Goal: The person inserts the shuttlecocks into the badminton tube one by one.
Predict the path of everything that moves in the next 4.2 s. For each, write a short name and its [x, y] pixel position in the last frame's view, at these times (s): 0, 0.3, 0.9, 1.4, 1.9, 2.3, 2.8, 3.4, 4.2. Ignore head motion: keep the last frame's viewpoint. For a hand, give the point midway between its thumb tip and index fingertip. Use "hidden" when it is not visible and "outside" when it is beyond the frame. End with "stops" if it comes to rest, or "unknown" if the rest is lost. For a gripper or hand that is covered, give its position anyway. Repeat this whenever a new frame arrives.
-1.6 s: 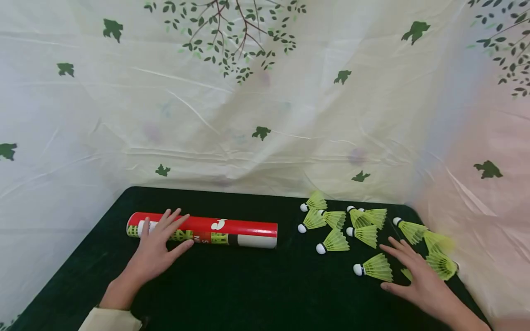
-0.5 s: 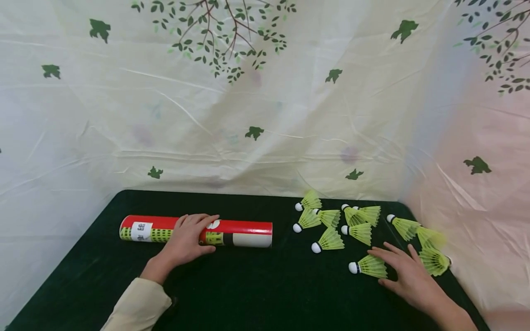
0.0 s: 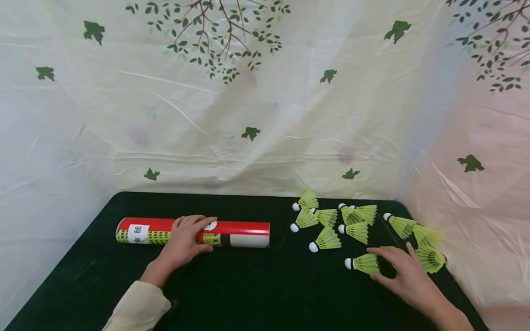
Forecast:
red shuttlecock tube: [193, 233] [193, 233] [202, 232] [212, 237] stops
yellow shuttlecock: [364, 264] [363, 257] [356, 246] [347, 241] [314, 240] [296, 240] [294, 241] [293, 241] [289, 238]
left hand: [215, 232] [214, 233] [214, 231] [224, 236] stops
right hand: [369, 262] [367, 257] [363, 245] [355, 240] [320, 238] [299, 237] [295, 240] [294, 237] [317, 236]

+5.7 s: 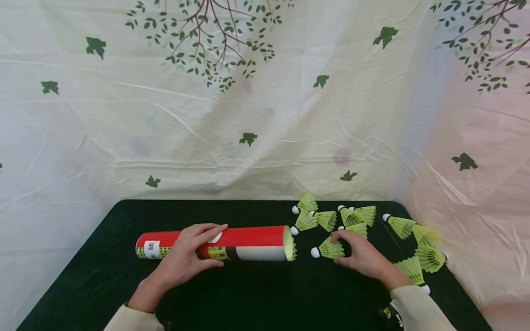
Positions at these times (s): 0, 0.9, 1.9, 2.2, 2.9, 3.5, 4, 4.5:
yellow shuttlecock: [330, 248] [328, 241] [313, 238] [298, 243] [285, 243] [285, 238] [287, 241] [289, 243]
right hand: [333, 251] [334, 236] [322, 233] [303, 235] [287, 240] [288, 236] [320, 241] [356, 231]

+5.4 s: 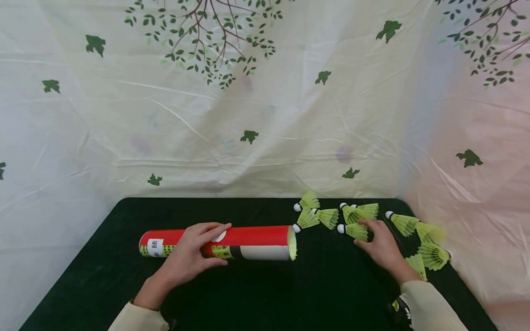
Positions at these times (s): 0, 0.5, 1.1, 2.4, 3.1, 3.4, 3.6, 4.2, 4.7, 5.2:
yellow shuttlecock: [354, 231] [354, 232] [352, 232] [324, 235] [297, 239] [294, 241] [294, 242] [292, 242] [291, 241] [288, 234]
right hand: [357, 232] [355, 232] [354, 231] [330, 231] [299, 237] [298, 240] [297, 240] [292, 241] [291, 240] [286, 237]

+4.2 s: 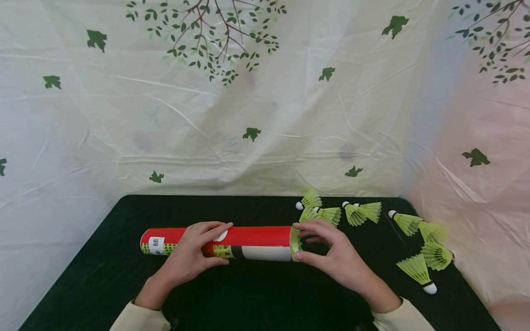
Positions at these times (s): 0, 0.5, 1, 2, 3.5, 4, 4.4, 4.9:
yellow shuttlecock: [307, 215] [307, 215] [307, 215] [308, 218] [308, 226] [308, 224] [312, 222] [323, 230]
right hand: [294, 240] [293, 239] [288, 236] [315, 214] [313, 223] [313, 221] [317, 220] [329, 227]

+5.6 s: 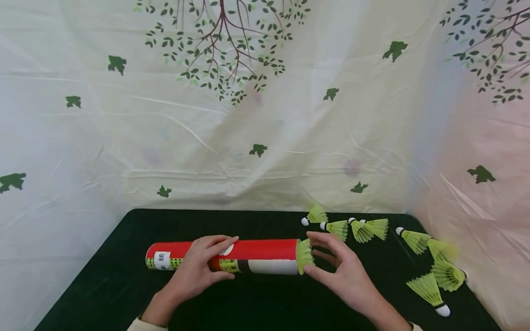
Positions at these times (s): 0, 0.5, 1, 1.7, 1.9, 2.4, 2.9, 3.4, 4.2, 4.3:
right hand: [306, 250] [306, 253] [305, 255] [299, 255] [299, 255] [301, 253] [318, 237] [342, 222] [338, 227] [337, 226]

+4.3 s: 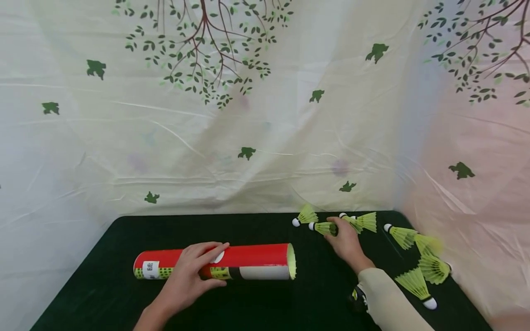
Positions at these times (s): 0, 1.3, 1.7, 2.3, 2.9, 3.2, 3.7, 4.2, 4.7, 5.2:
yellow shuttlecock: [325, 228] [323, 237] [313, 250] [291, 253] [289, 252] [289, 251] [287, 248] [289, 254] stops
yellow shuttlecock: [306, 216] [306, 216] [306, 216] [306, 216] [306, 216] [306, 216] [306, 216] [306, 216] [306, 216] [302, 228]
right hand: [327, 226] [332, 236] [324, 248] [294, 250] [294, 249] [288, 249] [286, 246] [297, 235] [315, 215] [310, 225]

